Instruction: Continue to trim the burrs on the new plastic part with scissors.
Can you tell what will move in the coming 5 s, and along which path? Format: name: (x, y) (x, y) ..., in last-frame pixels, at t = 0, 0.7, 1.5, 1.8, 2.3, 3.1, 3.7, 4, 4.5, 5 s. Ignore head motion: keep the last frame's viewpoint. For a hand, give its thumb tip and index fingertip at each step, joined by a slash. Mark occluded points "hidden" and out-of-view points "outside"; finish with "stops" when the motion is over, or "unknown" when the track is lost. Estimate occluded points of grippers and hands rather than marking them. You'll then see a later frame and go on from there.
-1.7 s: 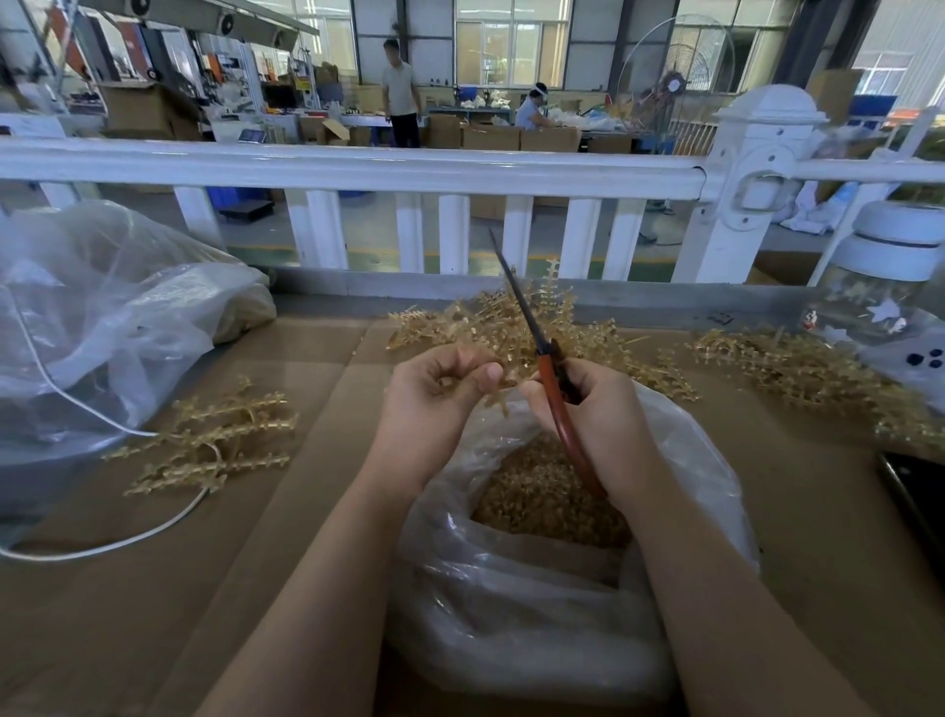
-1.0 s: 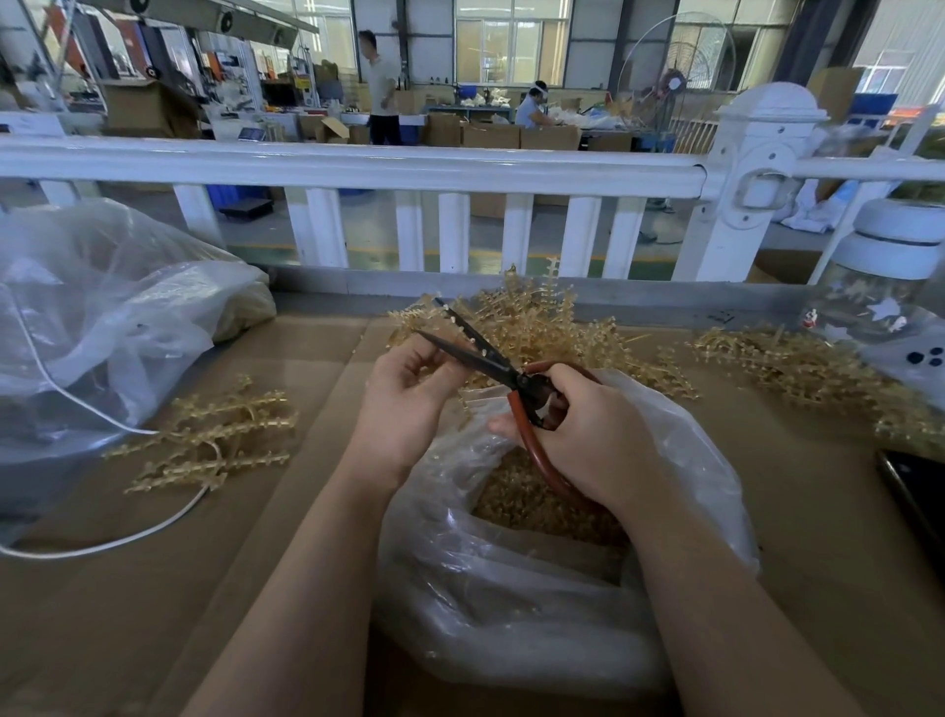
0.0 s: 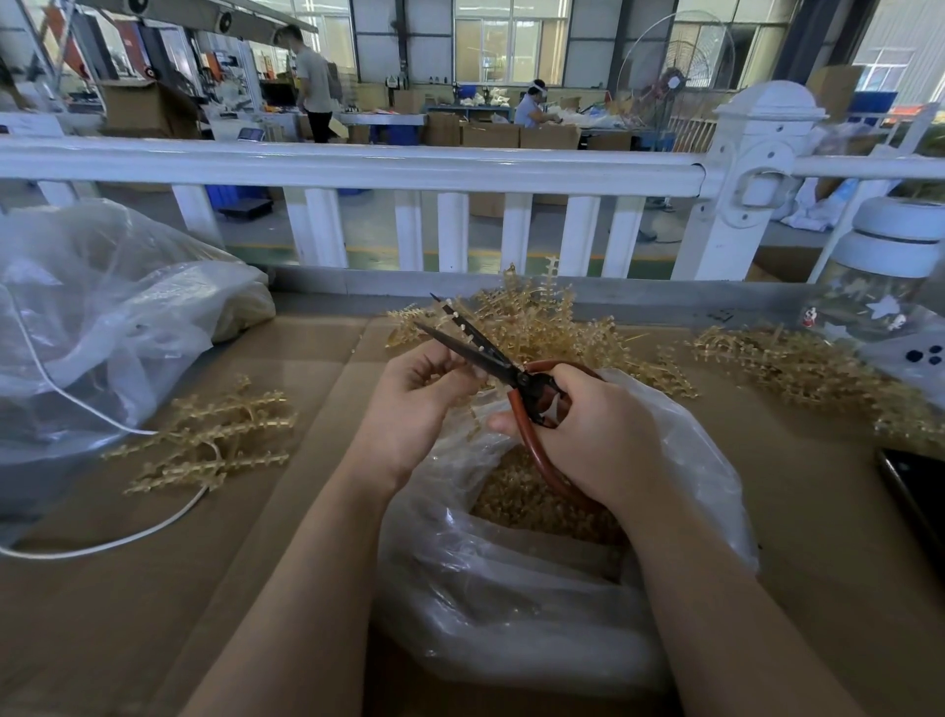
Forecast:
red-handled scissors: (523, 380) (527, 378) (526, 379) (526, 380) (526, 377) (527, 376) (526, 375) (527, 376) (525, 374) (532, 353)
golden plastic leafy sprig: (470, 378) (471, 375) (476, 377) (474, 380) (476, 375) (478, 383) (477, 385) (481, 386) (481, 386) (495, 394)
left hand: (481, 373)/(497, 369) (478, 355)/(483, 367) (483, 369)/(488, 377) (464, 358)/(477, 349) (475, 354)/(490, 361) (473, 353)/(488, 366) (469, 348)/(487, 354) (473, 351)/(490, 358) (469, 347)/(485, 358) (478, 350)/(485, 367)
right hand: (485, 414)/(520, 395) (493, 408)/(529, 391) (490, 410)/(521, 388) (489, 410)/(522, 393) (487, 411)/(521, 396) (492, 413)/(525, 396) (489, 413)/(525, 392) (490, 414)/(529, 401) (492, 410)/(523, 398) (505, 398)/(514, 395)

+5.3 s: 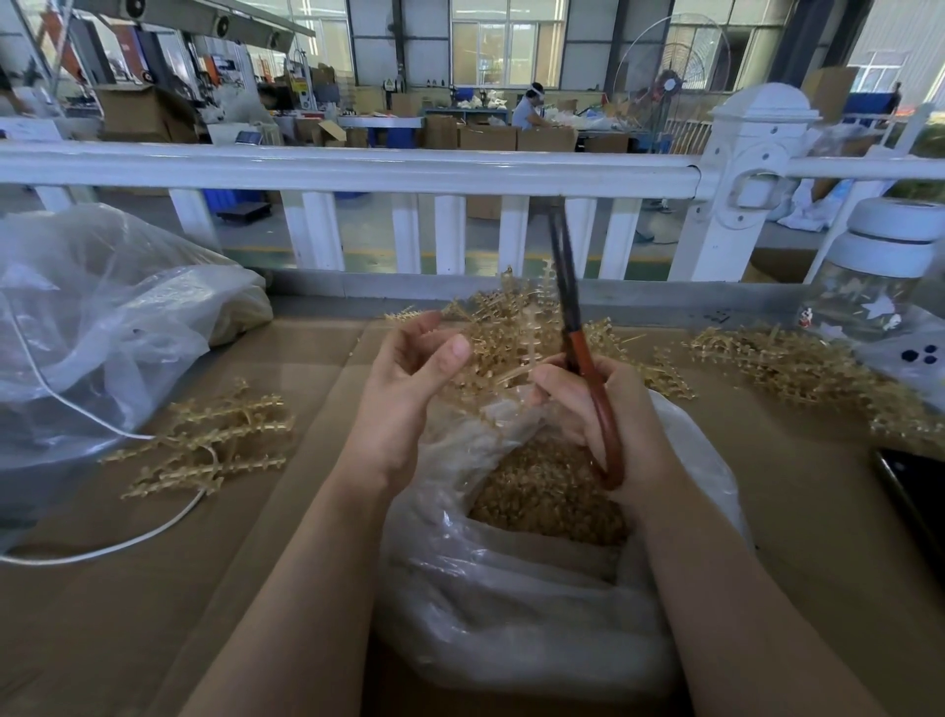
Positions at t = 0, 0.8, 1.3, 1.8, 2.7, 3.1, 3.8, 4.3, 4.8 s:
red-handled scissors: (573, 327) (593, 325) (570, 328) (526, 361) (520, 381) stops
golden plastic leafy sprig: (511, 375) (529, 368) (479, 365) (445, 346) (416, 338) (413, 336) (412, 339) (420, 356) (420, 352)
left hand: (479, 344)/(449, 318) (536, 398)/(527, 412) (480, 361)/(482, 374) (469, 360)/(461, 363) (456, 358)/(454, 355) (456, 362)/(447, 346) (449, 355)/(440, 343) (445, 374)/(451, 377) (454, 370)/(463, 360)
right hand: (527, 371)/(530, 382) (545, 352)/(546, 376) (526, 363)/(533, 376) (494, 398)/(511, 400) (489, 411)/(519, 395) (489, 411)/(514, 390) (487, 415)/(513, 390) (489, 416)/(519, 395) (490, 412)/(531, 403)

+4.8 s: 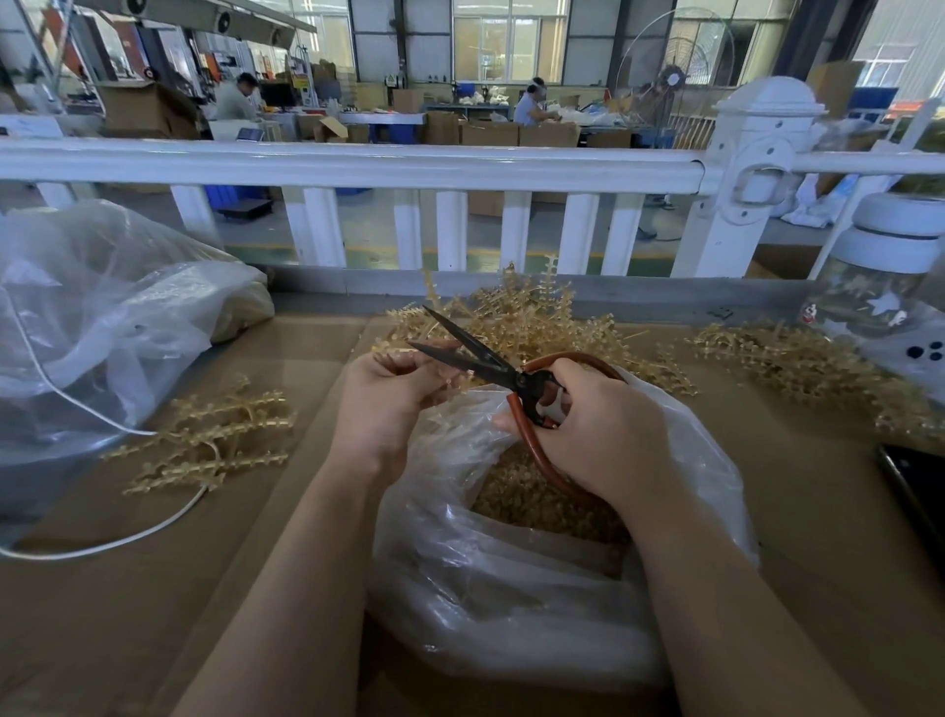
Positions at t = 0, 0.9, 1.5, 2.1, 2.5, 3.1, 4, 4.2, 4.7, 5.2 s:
golden plastic leafy sprig: (422, 349) (425, 348) (425, 349) (425, 359) (425, 359) (425, 356) (428, 347) (431, 344) (440, 345) (445, 359)
left hand: (456, 366)/(465, 357) (459, 369)/(470, 362) (457, 367)/(466, 362) (459, 384)/(468, 373) (459, 379)/(469, 368) (452, 371)/(458, 370) (450, 360)/(448, 360) (454, 363)/(451, 355) (439, 363)/(444, 364) (447, 364)/(461, 363)
right hand: (492, 408)/(533, 400) (494, 410)/(532, 400) (492, 412)/(532, 409) (491, 418)/(538, 416) (490, 418)/(546, 418) (493, 410)/(529, 408) (497, 408)/(538, 410) (498, 407)/(530, 399) (495, 409)/(526, 395) (492, 420)/(529, 408)

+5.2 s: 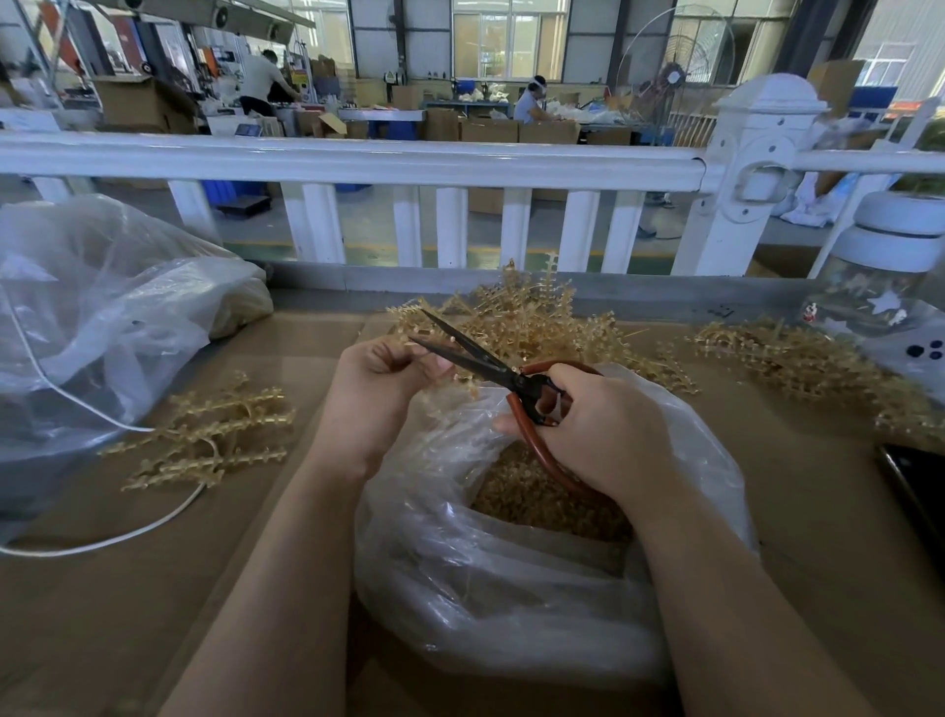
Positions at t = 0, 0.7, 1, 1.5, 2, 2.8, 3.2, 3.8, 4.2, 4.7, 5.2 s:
red-handled scissors: (523, 384) (520, 385) (521, 383) (529, 367) (567, 327) (573, 322) (529, 358) (524, 375) stops
golden plastic leafy sprig: (446, 355) (445, 359) (444, 357) (457, 359) (511, 368) (525, 369) (467, 351) (458, 359) stops
left hand: (448, 360)/(462, 359) (440, 368)/(451, 365) (437, 360)/(444, 366) (453, 371)/(452, 370) (501, 380)/(482, 360) (520, 375)/(511, 392) (453, 341)/(456, 372) (455, 356)/(462, 363) (450, 355)/(452, 369) stops
right hand: (493, 416)/(530, 404) (493, 413)/(535, 406) (496, 415)/(539, 410) (500, 392)/(541, 393) (524, 365)/(529, 375) (526, 361)/(533, 372) (493, 395)/(520, 381) (493, 405)/(534, 395) stops

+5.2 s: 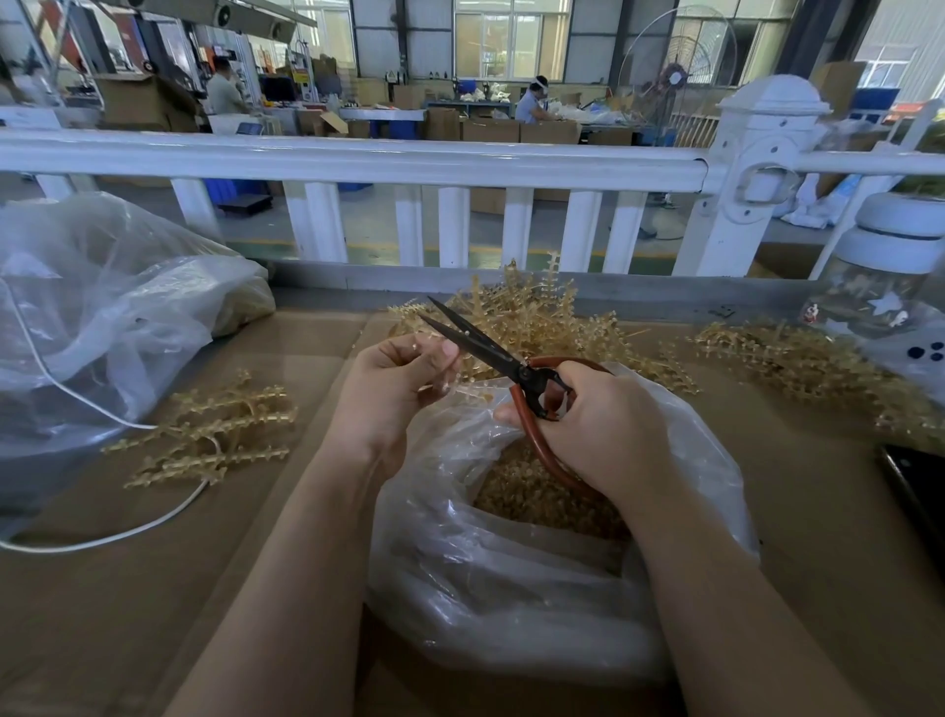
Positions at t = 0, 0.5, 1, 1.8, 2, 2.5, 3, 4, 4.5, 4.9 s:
golden plastic leafy sprig: (464, 364) (457, 369) (470, 375) (475, 373) (474, 373) (480, 375) (482, 377) (479, 377) (475, 374) (470, 375)
left hand: (455, 349)/(451, 363) (449, 351)/(459, 345) (464, 366)/(478, 358) (465, 354)/(476, 351) (466, 352)/(473, 352) (475, 363)/(473, 354) (481, 358)/(478, 357) (471, 358)/(470, 365) (466, 352)/(465, 351) (458, 352)/(460, 354)

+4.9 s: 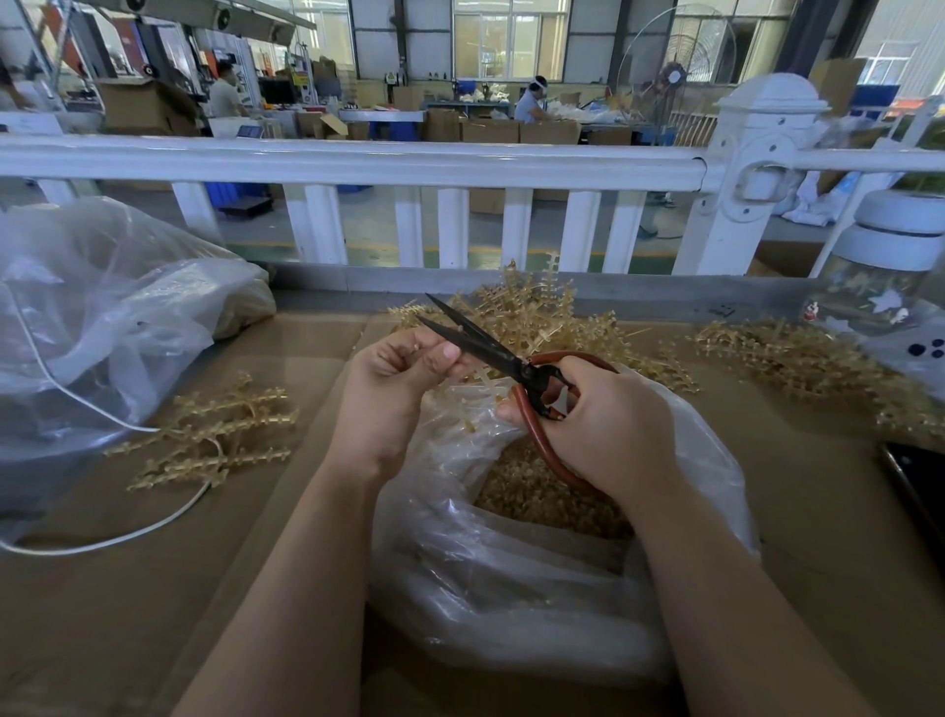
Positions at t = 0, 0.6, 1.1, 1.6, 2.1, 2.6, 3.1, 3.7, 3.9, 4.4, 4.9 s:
red-handled scissors: (527, 374) (529, 370) (525, 373) (536, 345) (582, 317) (596, 314) (581, 319) (523, 377) stops
golden plastic leafy sprig: (470, 375) (470, 375) (469, 372) (488, 375) (524, 363) (524, 356) (463, 337) (424, 314) (415, 309) (426, 311) (428, 305)
left hand: (457, 352)/(460, 354) (457, 350)/(461, 350) (452, 349)/(458, 354) (462, 352)/(470, 354) (469, 342)/(480, 364) (511, 393)/(495, 378) (478, 367)/(476, 356) (448, 346)/(435, 330) (447, 351)/(429, 340) (450, 355)/(431, 330) (452, 353)/(442, 335)
right hand: (498, 397)/(532, 392) (497, 392)/(546, 393) (497, 396)/(541, 397) (505, 379)/(520, 400) (542, 356)/(549, 387) (552, 347)/(560, 376) (541, 351)/(546, 367) (493, 406)/(520, 382) (494, 407)/(520, 379) (493, 410)/(525, 397) (490, 412)/(526, 401)

